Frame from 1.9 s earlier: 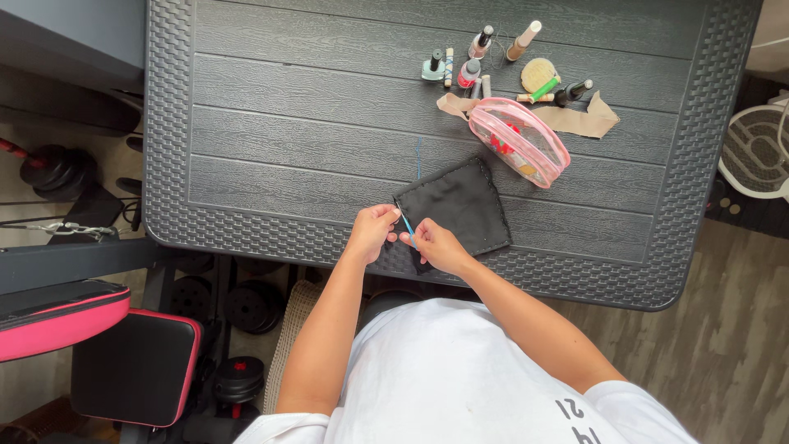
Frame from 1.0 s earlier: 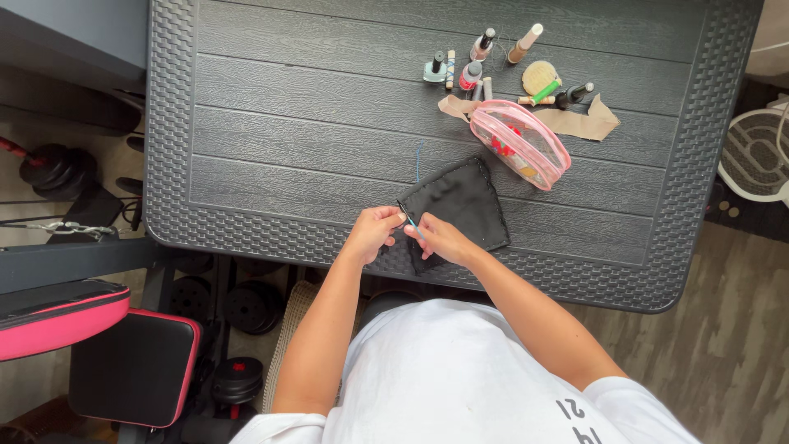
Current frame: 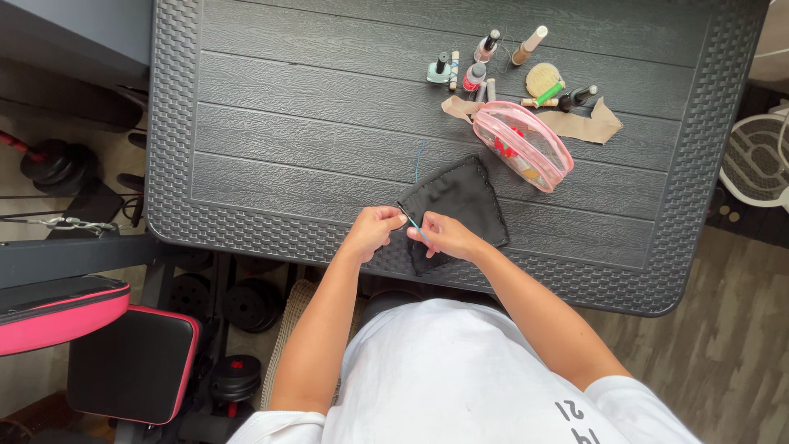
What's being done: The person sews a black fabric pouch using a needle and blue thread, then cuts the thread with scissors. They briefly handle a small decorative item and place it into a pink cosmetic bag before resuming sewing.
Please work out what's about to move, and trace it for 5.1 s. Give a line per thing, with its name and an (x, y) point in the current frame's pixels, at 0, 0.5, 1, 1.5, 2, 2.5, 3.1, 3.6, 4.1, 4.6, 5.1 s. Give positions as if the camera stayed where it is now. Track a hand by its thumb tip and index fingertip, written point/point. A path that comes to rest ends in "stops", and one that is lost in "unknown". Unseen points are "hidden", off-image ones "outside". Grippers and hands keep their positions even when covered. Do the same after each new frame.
black fabric pouch: (457, 207) (456, 206) (452, 204) (448, 202) (446, 200) stops
left hand: (403, 217)/(406, 219) (406, 218)/(408, 222) (400, 213)/(401, 218) (397, 213)/(398, 218) (395, 215)/(398, 218) (390, 206)/(392, 207) (391, 208)/(393, 207) (390, 206)/(392, 207) (391, 207)/(393, 209) stops
right hand: (408, 233)/(430, 237) (408, 231)/(431, 234) (402, 226)/(426, 232) (400, 227)/(422, 232) (402, 227)/(423, 229) (401, 227)/(422, 228) (399, 223)/(422, 228) (399, 229)/(419, 231) (398, 226)/(418, 229) stops

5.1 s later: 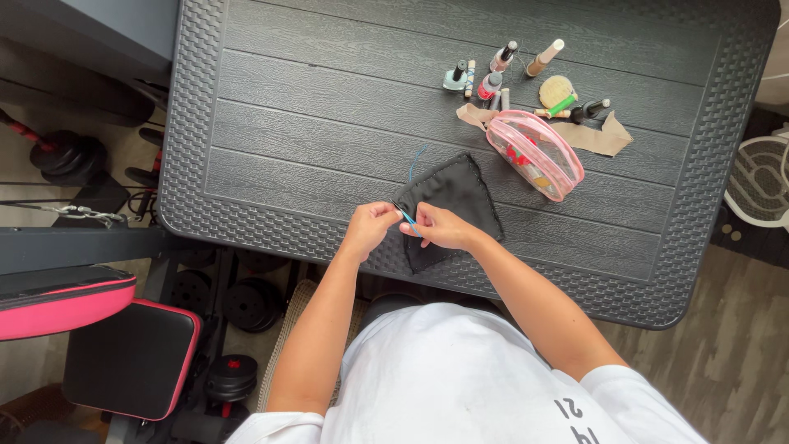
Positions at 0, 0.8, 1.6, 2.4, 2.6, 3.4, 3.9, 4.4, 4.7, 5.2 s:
small blue-handled scissors: (411, 222) (408, 222) (403, 220) (407, 233) (421, 215) (433, 230) (419, 214) (414, 207) stops
black fabric pouch: (452, 203) (450, 202) (447, 202) (439, 206) (441, 204) (468, 216) (467, 214) (462, 210) stops
left hand: (399, 214)/(399, 219) (401, 219)/(400, 221) (393, 212)/(394, 214) (367, 210)/(369, 213) (367, 209)/(369, 211) (409, 198)/(406, 193) (407, 197)/(405, 196) stops
right hand: (403, 229)/(425, 229) (399, 222)/(421, 227) (393, 224)/(416, 228) (404, 236)/(422, 243) (425, 231)/(437, 230) (437, 245)/(433, 251) (414, 215)/(419, 231) (410, 206)/(418, 222) stops

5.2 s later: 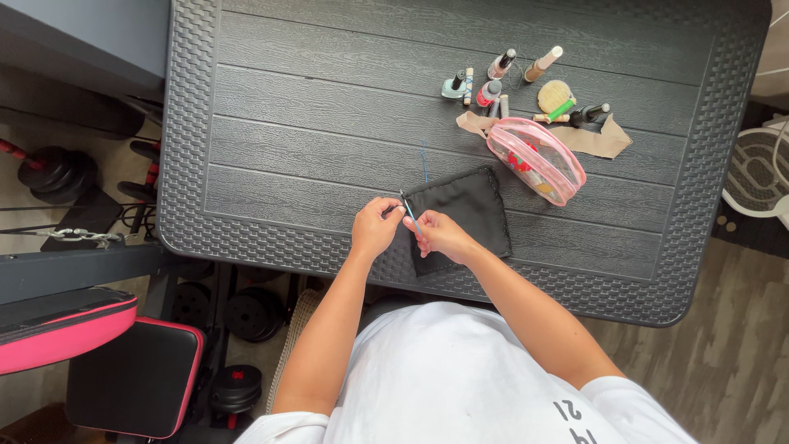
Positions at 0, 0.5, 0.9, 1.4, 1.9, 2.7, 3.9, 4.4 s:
small blue-handled scissors: (412, 216) (411, 218) (410, 219) (408, 216) (468, 224) (477, 235) stops
black fabric pouch: (460, 213) (459, 215) (458, 215) (451, 231) stops
black fabric strip: (388, 211) (376, 206) (375, 210) (369, 208) (367, 213) (374, 211) (551, 194) (552, 195)
pink clear cosmetic bag: (536, 160) (536, 160) (536, 160) (536, 160) (536, 160) (536, 160) (529, 186) (528, 189)
left hand: (402, 209)/(400, 208) (390, 203)/(388, 201) (390, 208)/(387, 206) (382, 206)/(380, 203) (371, 181)/(374, 186) (379, 191)/(382, 194) (537, 192)/(560, 187) (580, 131)/(617, 105)
right hand: (406, 217)/(419, 229) (407, 222)/(420, 234) (404, 219)/(417, 233) (399, 218)/(413, 227) (469, 238)/(485, 236) (500, 232)/(507, 223) (536, 215)/(570, 180) (536, 217)/(566, 185)

